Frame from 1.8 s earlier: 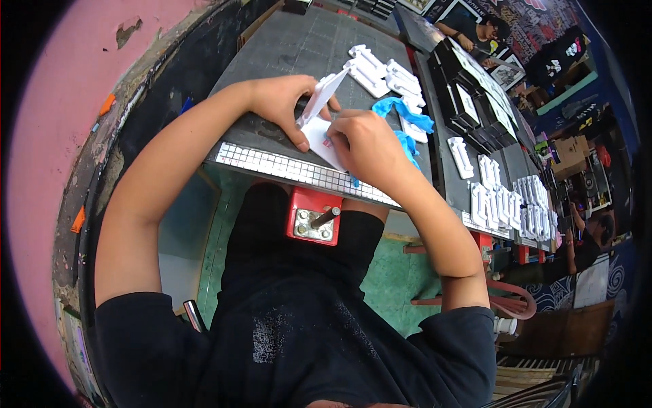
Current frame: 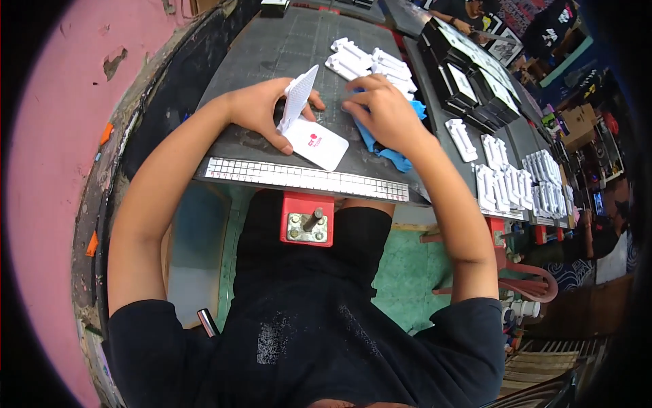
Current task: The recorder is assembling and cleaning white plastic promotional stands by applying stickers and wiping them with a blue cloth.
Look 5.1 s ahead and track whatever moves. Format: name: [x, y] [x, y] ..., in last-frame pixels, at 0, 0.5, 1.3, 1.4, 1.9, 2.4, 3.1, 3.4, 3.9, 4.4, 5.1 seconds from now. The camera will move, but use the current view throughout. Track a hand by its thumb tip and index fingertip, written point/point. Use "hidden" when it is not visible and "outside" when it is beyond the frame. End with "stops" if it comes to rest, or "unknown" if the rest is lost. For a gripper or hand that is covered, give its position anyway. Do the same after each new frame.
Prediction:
blue cloth: [387, 148] [362, 100] [362, 100] [362, 100] [362, 100] [362, 100] [362, 100] [362, 100] [362, 100] [362, 100] [363, 116]
right hand: [347, 106]/[348, 104] [329, 157]/[323, 142] [329, 147]/[324, 135] [328, 148]/[324, 136] [329, 159]/[325, 148] [331, 156]/[329, 147] [329, 150]/[331, 144] [330, 149]/[331, 144] [329, 148]/[332, 143] [333, 148]/[334, 143] [361, 121]/[366, 107]

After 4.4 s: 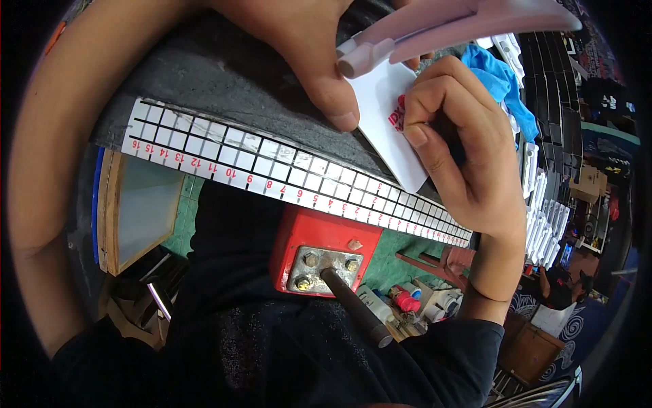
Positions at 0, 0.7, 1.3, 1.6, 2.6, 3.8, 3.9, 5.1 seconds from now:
white folding phone stand: [382, 87] [363, 68] [343, 39] [343, 39] [365, 34] [383, 107] [378, 98] [502, 231]
blue cloth: [493, 78] [468, 92] [485, 132] [481, 130] [492, 99] [483, 73] [485, 75] [488, 132]
left hand: [327, 135]/[406, 76] [307, 108]/[380, 55] [292, 100]/[367, 45] [295, 92]/[371, 43] [385, 30]/outside [348, 146]/[424, 86] [329, 117]/[432, 83] unknown
right hand: [417, 129]/[424, 124] [460, 93]/[472, 77] [379, 105]/[372, 89] [374, 98]/[373, 92] [434, 67]/[434, 47] [432, 73]/[434, 58] [433, 72]/[443, 57] [497, 228]/[507, 219]

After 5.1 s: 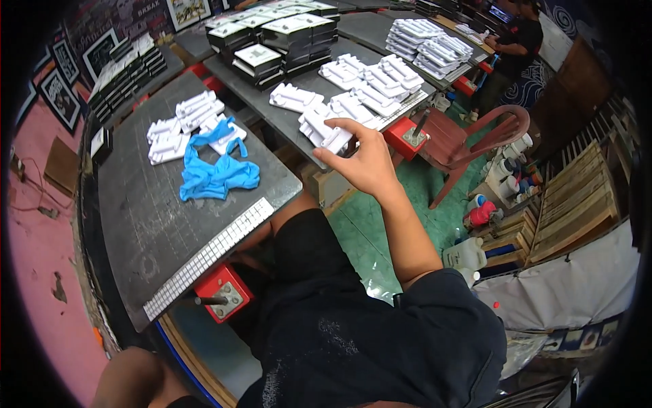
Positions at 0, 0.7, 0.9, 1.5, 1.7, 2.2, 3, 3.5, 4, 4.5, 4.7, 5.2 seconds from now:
white folding phone stand: [335, 141] [324, 127] stops
blue cloth: [217, 171] [217, 171] [217, 171] [217, 171] [217, 171] [217, 171] [213, 180] [190, 194] [176, 215] stops
white folding phone stand: [226, 136] [226, 136] [226, 136] [226, 136] [226, 136] [226, 136] [212, 122] [184, 71] [146, 189] [151, 194] [154, 197] [149, 198]
left hand: outside/[114, 406] outside unknown
right hand: [319, 152]/[329, 131] [298, 142]/[303, 100] [348, 232]/[301, 120] unknown

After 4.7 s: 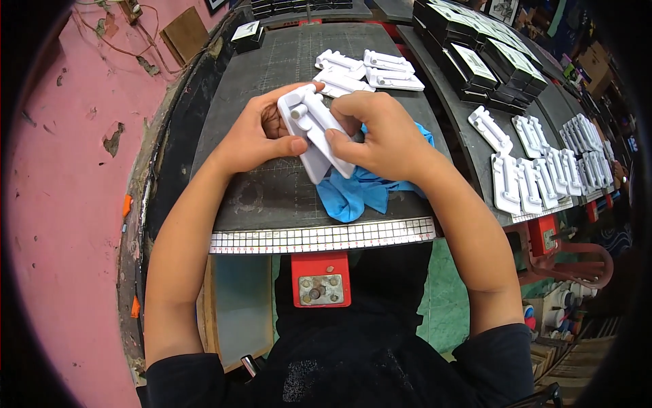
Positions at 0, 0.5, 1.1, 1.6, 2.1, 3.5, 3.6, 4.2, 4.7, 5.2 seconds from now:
blue cloth: [362, 191] [362, 191] [362, 191] [362, 191] [362, 191] [341, 132] [345, 140] [337, 127] [334, 125] [351, 118]
white folding phone stand: [315, 131] [309, 129] [313, 135] [309, 151] [296, 150] [334, 177] [334, 177] [329, 170] [326, 166] [344, 179]
left hand: [307, 149]/[319, 87] [283, 115]/[310, 106] [289, 152]/[332, 135] [296, 190]/[324, 131] [292, 195]/[311, 134] [303, 201]/[313, 160] [304, 199]/[314, 159] [304, 200]/[310, 154] [304, 200]/[316, 153] [299, 206]/[314, 161]
right hand: [328, 139]/[349, 134] [323, 138]/[322, 106] [348, 97]/[345, 88] [330, 116]/[324, 89] [342, 194]/[329, 165] [341, 190]/[329, 178] [337, 198]/[324, 185] [340, 183]/[334, 176] [342, 186]/[333, 176] [342, 189]/[322, 173]

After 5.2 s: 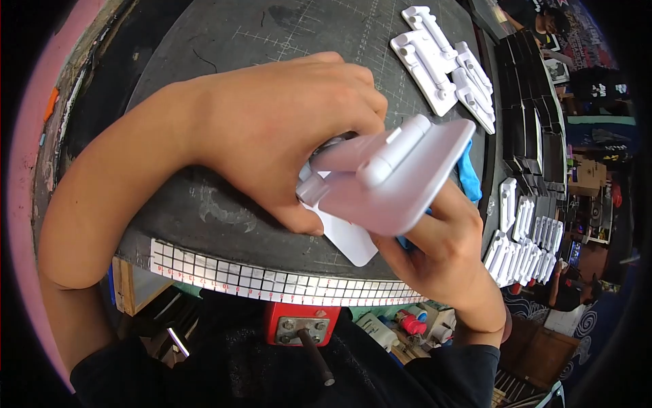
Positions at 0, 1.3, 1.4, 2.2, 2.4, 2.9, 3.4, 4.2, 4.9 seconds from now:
blue cloth: [468, 175] [453, 129] [452, 128] [449, 129] [448, 130] [446, 130] [386, 267] [383, 269] [388, 263]
white folding phone stand: [367, 189] [377, 198] [377, 198] [396, 199] [389, 195] [402, 194] [404, 193] [404, 200] [390, 194]
left hand: [302, 216]/[353, 160] [317, 203]/[361, 156] [317, 203]/[362, 156] [324, 190]/[370, 143] [324, 211]/[377, 157] [327, 216]/[364, 165] [317, 219]/[369, 165] [318, 215]/[352, 167] [315, 202]/[359, 150]
right hand: [376, 224]/[366, 197] [368, 252]/[361, 211] [369, 250]/[363, 210] [386, 247]/[376, 207] [389, 250]/[375, 209] [404, 276]/[383, 241] [392, 248]/[381, 215] [392, 239]/[384, 207] [396, 221]/[391, 192]

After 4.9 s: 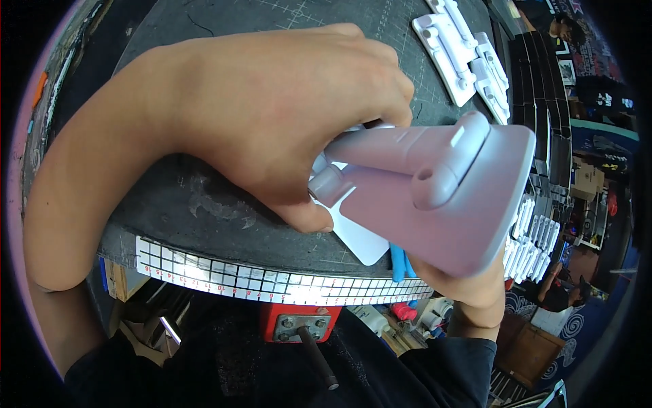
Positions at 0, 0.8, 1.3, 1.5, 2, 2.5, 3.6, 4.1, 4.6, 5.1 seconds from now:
blue cloth: [400, 263] [403, 271] [391, 262] [391, 263] [412, 226] [418, 217] [470, 201] [459, 190] [493, 175] [493, 175]
white folding phone stand: [407, 189] [397, 188] [398, 184] [386, 180] [365, 164] [358, 158] [356, 151] [352, 148] [345, 172] [370, 197]
left hand: [322, 192]/[376, 137] [308, 208]/[372, 143] [308, 213]/[384, 146] [311, 196]/[382, 137] [309, 198]/[384, 142] [308, 196]/[382, 138] [314, 193]/[375, 138] [308, 195]/[377, 132] [293, 208]/[365, 144] [286, 200]/[362, 150]
right hand: [410, 218]/[410, 187] [401, 202]/[401, 178] [400, 201]/[402, 180] [390, 208]/[388, 188] [384, 196]/[376, 184] [386, 194]/[381, 190] [376, 209]/[371, 205] [478, 130]/[477, 119] [374, 223]/[392, 201] [369, 233]/[372, 197]

